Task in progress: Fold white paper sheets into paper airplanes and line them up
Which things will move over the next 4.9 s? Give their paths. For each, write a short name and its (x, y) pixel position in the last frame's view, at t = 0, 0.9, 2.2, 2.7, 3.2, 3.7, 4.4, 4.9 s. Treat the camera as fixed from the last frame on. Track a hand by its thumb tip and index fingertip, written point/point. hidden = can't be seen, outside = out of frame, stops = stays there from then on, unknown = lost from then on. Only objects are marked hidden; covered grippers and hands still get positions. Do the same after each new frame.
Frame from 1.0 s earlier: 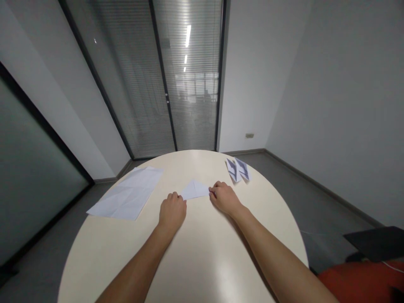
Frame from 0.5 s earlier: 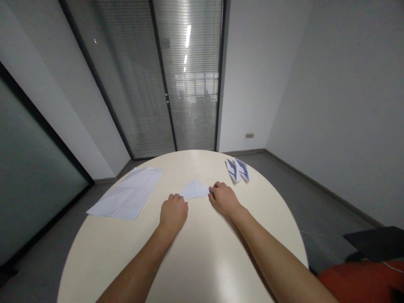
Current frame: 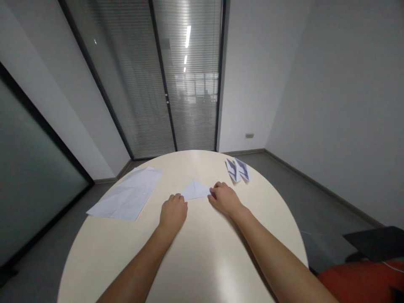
left hand: (184, 203)/(182, 203) (180, 200)/(182, 202) (178, 201)/(183, 200) (177, 202)/(182, 201) (180, 200)/(182, 201) (180, 199)/(182, 199) (183, 197)/(184, 196) (186, 198)/(183, 189)
right hand: (211, 195)/(213, 197) (212, 193)/(215, 195) (210, 195)/(213, 197) (209, 196)/(213, 196) (208, 193)/(211, 195) (212, 193)/(210, 193) (217, 184)/(209, 180) (209, 186)/(200, 182)

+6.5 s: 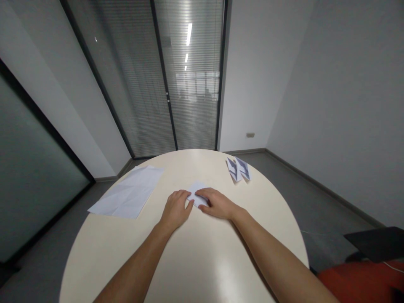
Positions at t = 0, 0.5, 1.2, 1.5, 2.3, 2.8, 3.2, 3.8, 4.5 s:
left hand: (191, 200)/(192, 195) (195, 206)/(194, 195) (195, 207)/(196, 196) (196, 208)/(197, 197) (194, 207)/(197, 198) (193, 205)/(196, 199) (193, 204)/(196, 198) (192, 203)/(195, 197) (194, 208)/(197, 204)
right hand: (200, 206)/(194, 194) (199, 213)/(194, 193) (200, 208)/(198, 191) (201, 200)/(199, 189) (203, 201)/(200, 193) (207, 196)/(205, 197) (203, 206)/(199, 205) (200, 215)/(196, 208) (200, 208)/(199, 207)

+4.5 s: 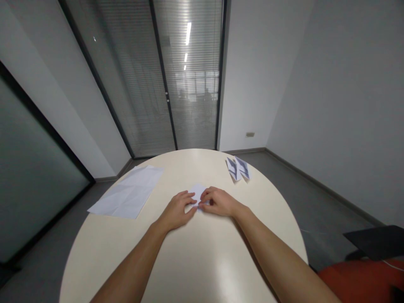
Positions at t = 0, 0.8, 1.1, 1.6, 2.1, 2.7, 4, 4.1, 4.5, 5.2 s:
left hand: (195, 207)/(198, 203) (195, 204)/(198, 204) (194, 203)/(198, 202) (192, 200)/(194, 202) (189, 199)/(192, 200) (188, 199)/(191, 196) (186, 199)/(192, 188) (186, 199)/(194, 192) (187, 201)/(195, 197) (188, 202)/(196, 201)
right hand: (201, 207)/(200, 207) (203, 203)/(202, 205) (203, 200)/(203, 202) (206, 197)/(206, 199) (208, 194)/(206, 196) (209, 193)/(204, 195) (209, 194)/(204, 193) (209, 194)/(204, 191) (207, 196)/(200, 194) (207, 196)/(205, 194)

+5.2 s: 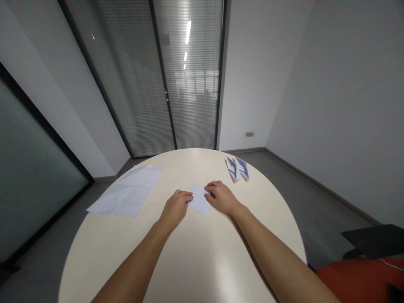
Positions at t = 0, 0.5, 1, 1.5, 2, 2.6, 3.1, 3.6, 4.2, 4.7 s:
folded white paper: (199, 199) (201, 199) (202, 201) (201, 215) (193, 201) (196, 191) (197, 198) (199, 198) (199, 198) (198, 194)
left hand: (187, 201)/(195, 200) (189, 201)/(195, 200) (191, 200)/(196, 200) (192, 200)/(196, 189) (182, 191)/(186, 191) (181, 189)/(183, 188) (182, 198)/(188, 198) (190, 202)/(197, 199) (191, 207)/(198, 204) (193, 199)/(196, 202)
right hand: (206, 195)/(204, 193) (211, 190)/(209, 191) (210, 188)/(208, 186) (202, 196)/(199, 190) (202, 195)/(202, 184) (205, 194)/(204, 176) (212, 195)/(204, 198) (211, 196)/(204, 198) (209, 199)/(202, 197) (207, 193)/(206, 194)

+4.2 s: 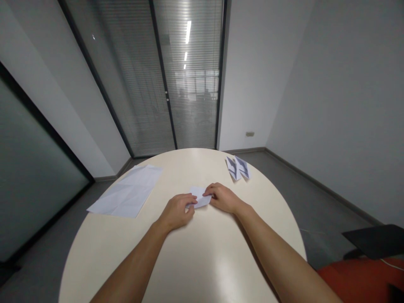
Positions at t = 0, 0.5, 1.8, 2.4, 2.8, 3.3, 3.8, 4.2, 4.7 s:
left hand: (192, 206)/(199, 203) (194, 198)/(197, 202) (189, 199)/(197, 191) (195, 204)/(199, 198) (195, 203)/(198, 200) (196, 201)/(198, 198) (193, 199)/(195, 198) stops
right hand: (210, 198)/(203, 196) (208, 193)/(207, 194) (209, 194)/(201, 190) (205, 201)/(200, 197) (202, 203)/(198, 199) (201, 203)/(198, 203) (204, 202)/(200, 201) (202, 204)/(198, 204) (206, 198)/(205, 200)

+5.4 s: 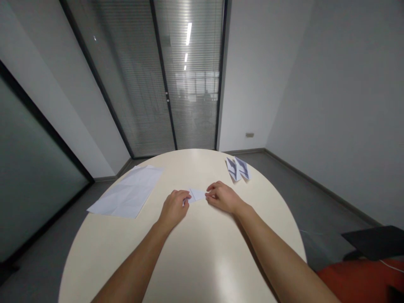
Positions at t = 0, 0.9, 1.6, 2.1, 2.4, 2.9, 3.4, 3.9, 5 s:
right hand: (207, 198)/(206, 199) (206, 199)/(203, 201) (206, 197)/(202, 195) (205, 194)/(202, 194) (206, 196)/(202, 193) (207, 195)/(202, 189) stops

